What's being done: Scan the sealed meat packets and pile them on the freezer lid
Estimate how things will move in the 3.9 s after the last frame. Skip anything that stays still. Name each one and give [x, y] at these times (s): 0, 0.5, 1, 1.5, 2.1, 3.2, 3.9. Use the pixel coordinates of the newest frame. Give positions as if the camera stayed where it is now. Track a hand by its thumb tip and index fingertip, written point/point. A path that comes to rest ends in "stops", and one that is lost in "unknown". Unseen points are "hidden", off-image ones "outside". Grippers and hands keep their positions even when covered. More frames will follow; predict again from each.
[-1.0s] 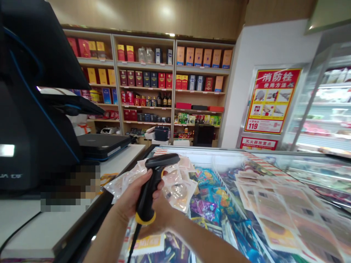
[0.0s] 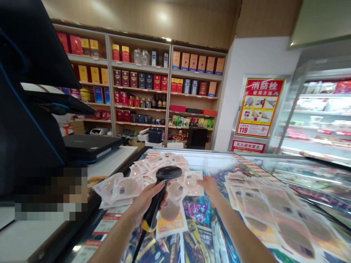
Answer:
black and yellow barcode scanner: [160, 193] [174, 198] [173, 197] [166, 191] [159, 189] [159, 188] [162, 193]
sealed meat packet with yellow label: [171, 216] [171, 216] [171, 216] [171, 216] [171, 216] [190, 204] [192, 197]
clear sealed meat packet: [193, 183] [214, 173] [216, 173] [249, 178] [240, 179] stops
clear sealed meat packet: [175, 191] [175, 191] [175, 191] [175, 191] [175, 191] [184, 186] [190, 182]
left hand: [166, 181]/[170, 186] [180, 193]/[184, 198] [179, 191]/[181, 196] [172, 183]/[171, 190] [165, 180]/[166, 186] [165, 180]/[165, 189] [169, 183]/[169, 191]
right hand: [201, 178]/[200, 178] [219, 172]/[219, 172] [222, 170]/[220, 171] [257, 179]/[264, 175] [202, 179]/[201, 177] [187, 205]/[191, 189] [201, 179]/[202, 172]

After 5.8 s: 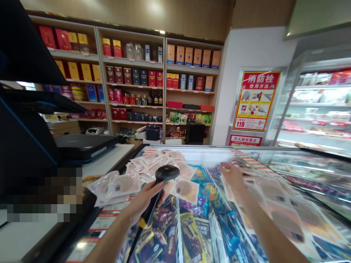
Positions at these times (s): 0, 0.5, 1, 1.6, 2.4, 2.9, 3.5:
sealed meat packet with yellow label: [185, 190] [181, 189] [189, 189] [201, 171] [222, 163] [235, 169] [231, 168]
right hand: [220, 167]/[220, 164] [184, 199]/[188, 186] [191, 195]/[192, 185] [204, 171]/[205, 169] [224, 163]/[227, 163] [243, 167]/[242, 165] [191, 172]/[192, 169]

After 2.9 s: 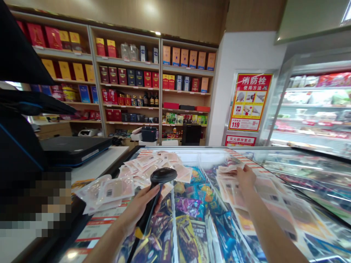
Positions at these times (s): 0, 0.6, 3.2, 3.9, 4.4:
black and yellow barcode scanner: [154, 196] [151, 196] [185, 197] [193, 203] [142, 206]
clear sealed meat packet: [184, 175] [181, 175] hidden [231, 172] [224, 171]
clear sealed meat packet: hidden hidden [185, 175] [185, 175] [179, 180]
left hand: [160, 186]/[164, 190] [158, 184]/[158, 193] [191, 184]/[192, 196] [200, 189]/[198, 201] [150, 190]/[151, 200]
right hand: [238, 168]/[238, 166] [187, 174]/[188, 171] unknown

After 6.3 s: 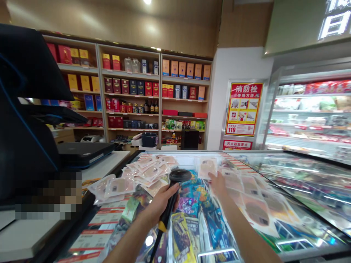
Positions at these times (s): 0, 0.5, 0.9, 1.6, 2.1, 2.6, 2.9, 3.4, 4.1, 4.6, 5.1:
black and yellow barcode scanner: [173, 194] [194, 195] [184, 197] [124, 209] [132, 209] [148, 197] [153, 195] [156, 193] [151, 196] [97, 212] [36, 224]
clear sealed meat packet: [208, 169] [232, 176] [232, 179] [233, 182] stops
clear sealed meat packet: [156, 188] [156, 188] [156, 188] [154, 190] [162, 188] [184, 174] [185, 174] [195, 176] [199, 183] [196, 186] [196, 186]
clear sealed meat packet: [120, 186] [120, 186] [120, 186] [120, 186] [120, 186] [120, 186] [120, 186] [120, 186] [120, 186] [115, 189] [112, 192]
left hand: [179, 184]/[179, 194] [200, 183]/[199, 194] [190, 186]/[189, 195] [133, 194]/[131, 206] [140, 194]/[137, 204] [154, 185]/[154, 195] [159, 185]/[159, 195] [163, 182]/[162, 189] [157, 184]/[158, 193] [109, 195]/[107, 208] [50, 205]/[55, 218]
right hand: [211, 173]/[211, 170] [236, 180]/[236, 178] [234, 182]/[238, 175] [155, 187]/[163, 182] [165, 191]/[169, 184] [189, 178]/[190, 176] [189, 179]/[190, 176] [200, 179]/[201, 176] [186, 187]/[187, 183] [177, 186]/[179, 180] [90, 210]/[94, 193]

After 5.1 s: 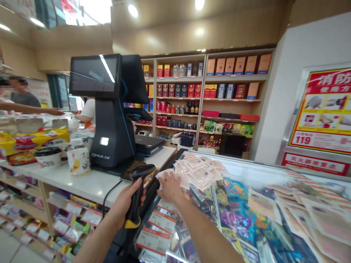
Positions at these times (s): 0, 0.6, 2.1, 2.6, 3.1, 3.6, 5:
black and yellow barcode scanner: [138, 191] [172, 191] [192, 202] [213, 196] [218, 201] [220, 202] [186, 200]
clear sealed meat packet: [169, 180] [193, 190] [220, 202] [247, 189] [247, 189] hidden [284, 211]
clear sealed meat packet: [165, 183] [195, 191] hidden [212, 191] stops
clear sealed meat packet: [163, 176] [182, 184] stops
left hand: [144, 180]/[145, 191] [178, 180]/[178, 189] [199, 191]/[198, 203] [220, 187]/[218, 195] [225, 193]/[223, 203] [228, 194]/[225, 203] [196, 192]/[192, 201]
right hand: [157, 191]/[158, 178] [187, 202]/[183, 189] [222, 204]/[221, 194] [256, 192]/[257, 193] [256, 192]/[256, 194] unknown

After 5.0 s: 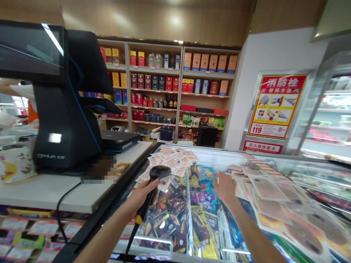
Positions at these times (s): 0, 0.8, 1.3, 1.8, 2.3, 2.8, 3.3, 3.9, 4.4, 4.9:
black and yellow barcode scanner: [152, 188] [131, 193] [120, 198] [129, 195] [171, 188] [178, 187] [179, 187] [173, 192] [136, 190] [116, 196]
clear sealed meat packet: [163, 183] [155, 181] [161, 189] [174, 174] [205, 171] [206, 172] [215, 175] [234, 188] stops
clear sealed meat packet: [145, 178] [145, 178] [145, 178] [145, 178] [145, 178] [145, 178] [145, 178] [145, 178] [145, 178] [152, 173]
left hand: [161, 179]/[159, 188] [139, 182]/[138, 193] [129, 185]/[127, 198] [138, 183]/[137, 194] [177, 179]/[175, 190] [185, 180]/[182, 189] [186, 180]/[183, 188] [180, 184]/[178, 194] [143, 180]/[143, 190] [124, 183]/[126, 191]
right hand: [216, 179]/[214, 176] [159, 181]/[156, 176] [168, 190]/[158, 179] [187, 177]/[185, 175] [207, 179]/[205, 173] [209, 181]/[206, 173] [219, 182]/[216, 179] [245, 196]/[245, 191] [185, 182]/[186, 181] [151, 183]/[149, 184]

